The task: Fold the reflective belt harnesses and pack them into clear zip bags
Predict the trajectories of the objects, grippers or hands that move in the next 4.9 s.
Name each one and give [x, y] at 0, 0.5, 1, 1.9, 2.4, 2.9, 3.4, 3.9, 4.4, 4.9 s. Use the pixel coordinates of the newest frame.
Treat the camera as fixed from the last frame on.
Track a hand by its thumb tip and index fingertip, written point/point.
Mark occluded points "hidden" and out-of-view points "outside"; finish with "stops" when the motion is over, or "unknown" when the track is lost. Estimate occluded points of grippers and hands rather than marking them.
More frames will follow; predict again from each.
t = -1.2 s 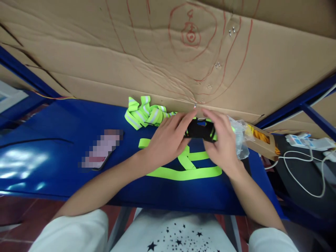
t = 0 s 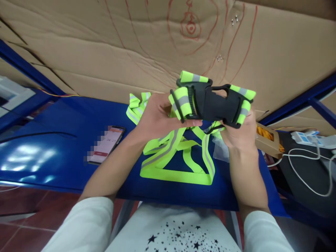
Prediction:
neon green reflective belt harness: [194, 126] [191, 130] [191, 135] [189, 162] [188, 166] [187, 166] [190, 169] [194, 171] [198, 167] [190, 167]
left hand: [204, 128]/[197, 119] [206, 117]/[200, 104] [211, 118]/[202, 98] [200, 149]/[202, 143] [191, 154]/[196, 152] [193, 163]/[195, 139] [197, 166]/[202, 148] [200, 171]/[204, 171] [211, 172]/[223, 162] [192, 168]/[197, 156]

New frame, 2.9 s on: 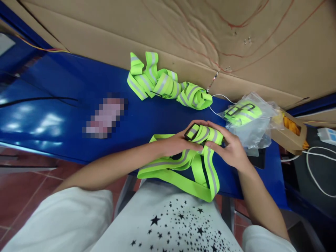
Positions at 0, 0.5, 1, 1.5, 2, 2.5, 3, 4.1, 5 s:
neon green reflective belt harness: [197, 153] [200, 156] [207, 160] [217, 159] [200, 154] [198, 154] [198, 153] [203, 152] [203, 150]
left hand: [205, 151]/[209, 123] [211, 156]/[217, 134] [216, 163]/[218, 162] [249, 176]/[254, 159] [204, 156]/[210, 142] [206, 155]/[214, 130] [206, 155]/[213, 129] [125, 119]/[117, 107] [207, 159]/[215, 120]
right hand: [208, 144]/[209, 122] [207, 144]/[209, 134] [224, 149]/[232, 136] [240, 152]/[253, 149] [212, 141]/[212, 120] [209, 150]/[208, 123] [207, 149]/[207, 122] [215, 151]/[222, 125] [209, 150]/[217, 125]

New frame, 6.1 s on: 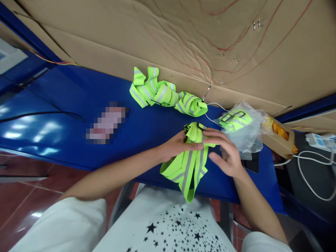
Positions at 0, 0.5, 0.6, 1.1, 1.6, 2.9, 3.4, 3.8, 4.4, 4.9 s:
neon green reflective belt harness: [192, 155] [199, 153] [201, 153] [203, 150] [203, 152] [196, 149] [197, 147] [198, 147] [193, 138] [199, 143]
left hand: [207, 148]/[206, 136] [201, 156]/[202, 129] [203, 159]/[209, 139] [206, 162]/[217, 148] [208, 166]/[213, 149] [198, 146]/[207, 139] [199, 156]/[202, 127] [199, 150]/[206, 135] [197, 137]/[202, 132] [199, 154]/[202, 129]
right hand: [208, 152]/[206, 139] [200, 152]/[205, 134] [203, 153]/[208, 136] [217, 148]/[209, 150] [216, 155]/[209, 132] [208, 146]/[201, 137] [204, 147]/[208, 128] [199, 149]/[201, 135] [202, 150]/[192, 136] [200, 148]/[204, 127]

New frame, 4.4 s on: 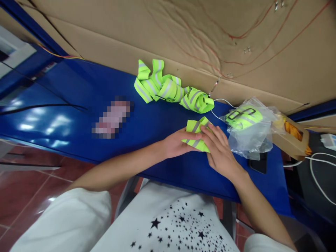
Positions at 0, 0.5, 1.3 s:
neon green reflective belt harness: [198, 135] [205, 141] [203, 144]
left hand: [203, 135]/[208, 129] [205, 152]/[208, 127] [206, 147]/[198, 121]
right hand: [207, 148]/[198, 134] [206, 146]/[211, 124] [202, 147]/[202, 131]

